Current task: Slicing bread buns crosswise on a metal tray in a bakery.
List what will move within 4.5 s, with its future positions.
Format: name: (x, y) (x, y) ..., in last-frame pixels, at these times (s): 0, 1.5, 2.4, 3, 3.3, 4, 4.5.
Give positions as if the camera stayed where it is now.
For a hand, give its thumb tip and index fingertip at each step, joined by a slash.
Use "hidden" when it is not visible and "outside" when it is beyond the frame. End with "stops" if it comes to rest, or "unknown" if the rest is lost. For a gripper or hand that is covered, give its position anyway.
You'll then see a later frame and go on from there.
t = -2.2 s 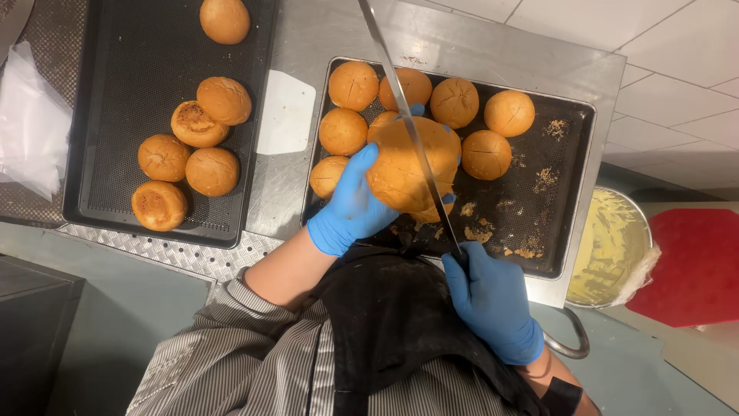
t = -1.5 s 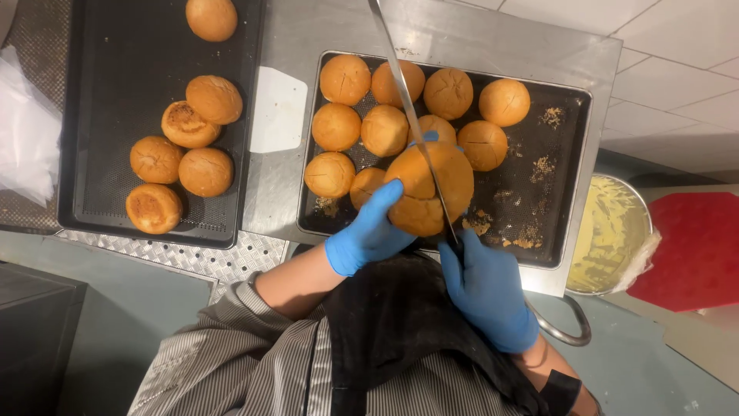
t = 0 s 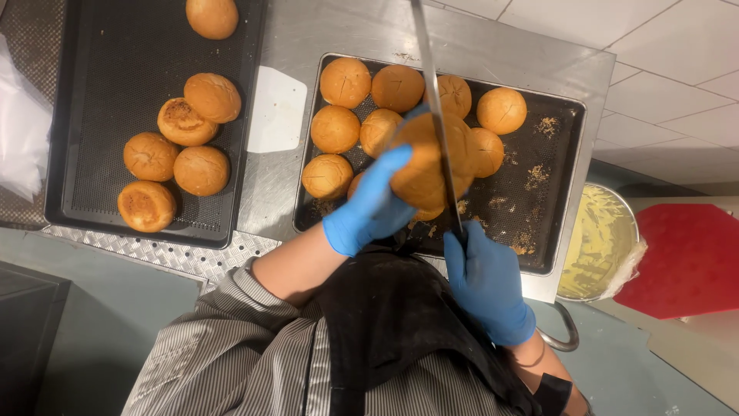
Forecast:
long serrated bread knife: (439, 127) (600, 129) (512, 50) (450, 126) (385, 149) (434, 191) (451, 212)
round golden bun: (432, 161) (470, 202) (477, 210) stops
round golden bun: (212, 97) (212, 97) (202, 88) (262, 174) (247, 165) (423, 227) (460, 245)
left hand: (407, 153)/(436, 137) (467, 215)/(485, 181) (215, 109)/(190, 64) (256, 232)/(271, 125) (204, 173)/(296, 117) (394, 222)/(432, 205) (433, 226)/(460, 199)
right hand: (446, 238)/(456, 238) (543, 179)/(539, 180) (468, 141)/(469, 136) (360, 213)/(359, 197) (330, 246)/(329, 247) (432, 321)/(445, 324) (471, 328)/(482, 329)

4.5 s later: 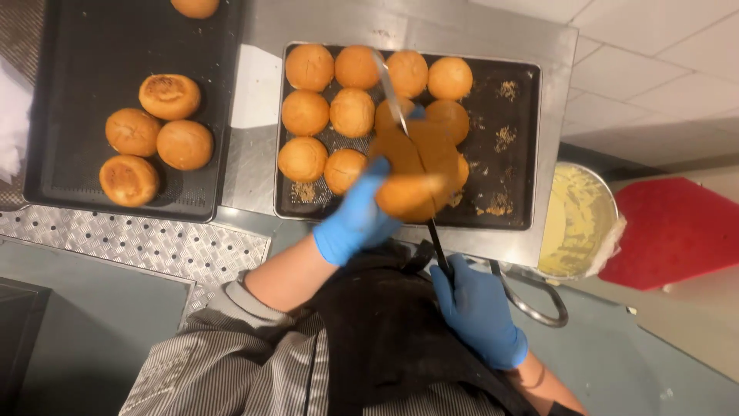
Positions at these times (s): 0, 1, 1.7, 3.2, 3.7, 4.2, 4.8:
long serrated bread knife: (413, 156) (414, 124) (420, 143) (420, 117) (438, 117) (435, 110) (543, 122)
round golden bun: (413, 171) (401, 153) (417, 159) (415, 131) (439, 151) (449, 162) (480, 125)
left hand: (388, 156)/(419, 137) (353, 141)/(409, 120) (383, 159)/(417, 133) (376, 123)/(405, 81) (409, 149)/(432, 118) (416, 147)/(450, 136) (472, 115)/(465, 99)
right hand: (435, 269)/(446, 270) (444, 249)/(456, 248) (443, 241)/(453, 235) (449, 242)/(455, 235) (451, 242)/(461, 236) (447, 231)/(457, 226) (516, 229)/(519, 240)

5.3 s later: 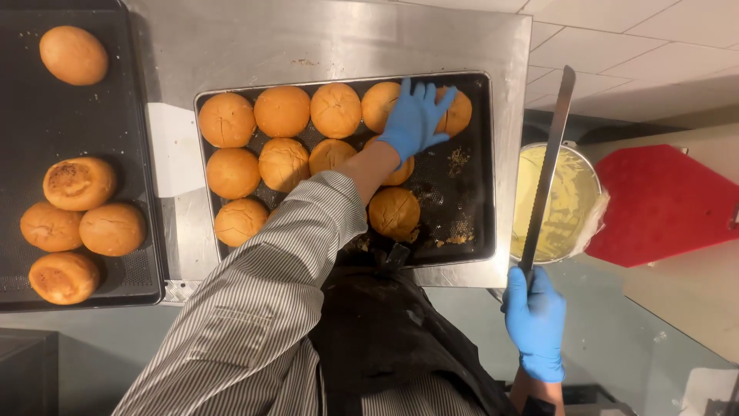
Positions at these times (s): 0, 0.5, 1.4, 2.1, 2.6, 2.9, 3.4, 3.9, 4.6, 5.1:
long serrated bread knife: (546, 179) (507, 148) (93, 178) (158, 198) (165, 195) (123, 190) (110, 192) (110, 202) (106, 171) (165, 229)
round golden bun: (448, 111) (428, 104) stops
golden bun with browned base: (80, 183) (80, 183) (18, 220) (72, 208) (74, 229) (72, 260) outside outside (55, 238) (86, 221)
left hand: (445, 138)/(452, 87) (278, 131)/(258, 95) outside/(57, 160) (41, 194)/(113, 167) (44, 220)/(118, 180) (29, 245)/(113, 212) outside/(43, 190) outside/(35, 177) outside/(78, 161) (35, 199)/(122, 174)
right hand: (513, 270)/(514, 281) (487, 247)/(491, 263) (183, 295)/(190, 283) (210, 314)/(217, 308) (207, 309)/(214, 304) (183, 312)/(193, 309) (173, 329)/(179, 322) (179, 327)/(188, 318) (179, 295)/(197, 294) (196, 320)/(204, 314)

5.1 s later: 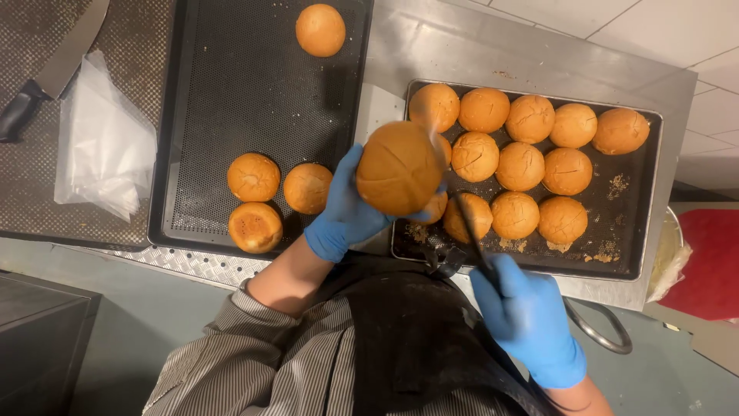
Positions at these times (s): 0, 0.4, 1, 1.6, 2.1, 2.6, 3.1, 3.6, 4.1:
long serrated bread knife: (453, 191) (436, 140) (435, 141) (435, 148) (540, 150) (721, 207) (674, 160) (683, 180) (559, 136)
golden bun with browned base: (400, 169) (422, 162) (432, 173) (442, 163) (556, 193) (617, 186) (613, 175) stops
round golden bun: (307, 188) (307, 188) (307, 188) (307, 188) (307, 188) (307, 188) (307, 188) (314, 177) (451, 205)
left hand: (359, 141)/(413, 136) (382, 145)/(428, 118) (390, 158)/(444, 137) (394, 142)/(452, 126) (535, 200)/(541, 176) (613, 181)/(610, 147) (584, 216)/(592, 173) (324, 206)/(309, 150) (442, 240)/(453, 176)
right hand: (471, 277)/(486, 272) (455, 273)/(465, 270) (444, 271)/(456, 262) (452, 271)/(464, 268) (539, 269)/(553, 275) (689, 291)/(684, 304) (620, 195)/(607, 195) (621, 209)/(608, 205) (478, 218)/(482, 217)

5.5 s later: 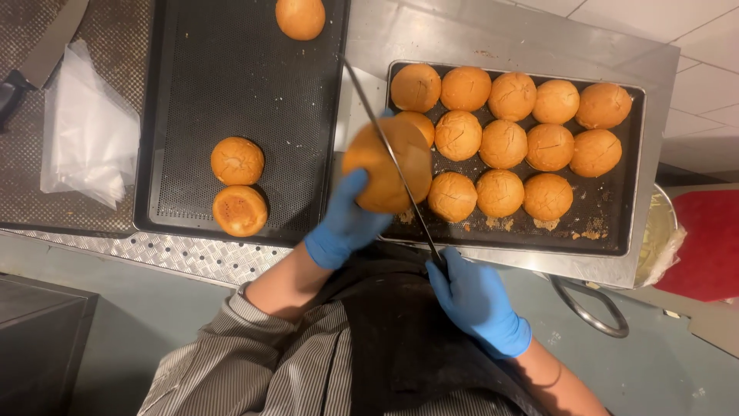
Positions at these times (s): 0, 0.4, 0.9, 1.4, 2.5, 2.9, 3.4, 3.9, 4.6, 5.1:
long serrated bread knife: (395, 164) (401, 160) (416, 206) (408, 146) (380, 149) (406, 136) (401, 148) (423, 170) (541, 188) (725, 214)
round golden bun: (387, 165) (401, 173) (388, 177) (408, 170) (407, 187) (388, 163) (402, 160) (426, 179) (507, 194) (563, 208)
left hand: (356, 169)/(386, 127) (367, 178)/(404, 143) (348, 149)/(399, 146) (366, 157)/(411, 140) (345, 164)/(399, 135) (333, 140)/(400, 129) (361, 147)/(409, 133) (381, 156)/(421, 125) (514, 184)/(516, 163) (582, 244)/(602, 217)
right hand: (430, 268)/(446, 267) (431, 265)/(447, 264) (442, 268)/(457, 262) (442, 267)/(455, 263) (435, 261)/(448, 250) (439, 257)/(447, 251) (439, 265)/(449, 255) (445, 281)/(450, 275) (545, 287)/(555, 290) (661, 277)/(658, 283)

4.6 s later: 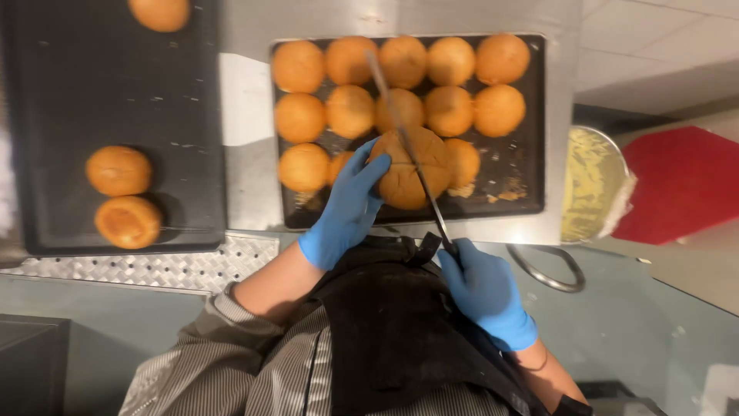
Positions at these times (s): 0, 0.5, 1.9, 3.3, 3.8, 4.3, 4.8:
long serrated bread knife: (411, 156) (617, 152) (431, 47) (486, 24) hidden hidden hidden
silver-rimmed baking tray of buns: (410, 129) (410, 129) (410, 129) (602, 275) (701, 352) outside outside
round golden bun: (461, 163) (461, 163) (461, 163) (639, 352) outside outside outside
round golden bun: (502, 59) (502, 59) (502, 59) outside outside outside outside
golden bun with browned base: (499, 110) (499, 110) (499, 110) (725, 366) outside outside outside
round golden bun: (410, 168) (485, 172) (481, 169) (609, 389) outside outside outside
left hand: (386, 157)/(395, 135) (500, 205)/(513, 175) (306, 273)/(277, 261) (405, 160)/(425, 158) (582, 191)/(593, 192) (668, 191)/(683, 195) outside
right hand: (442, 256)/(454, 257) (577, 225)/(575, 231) (444, 41)/(436, 32) outside outside outside outside

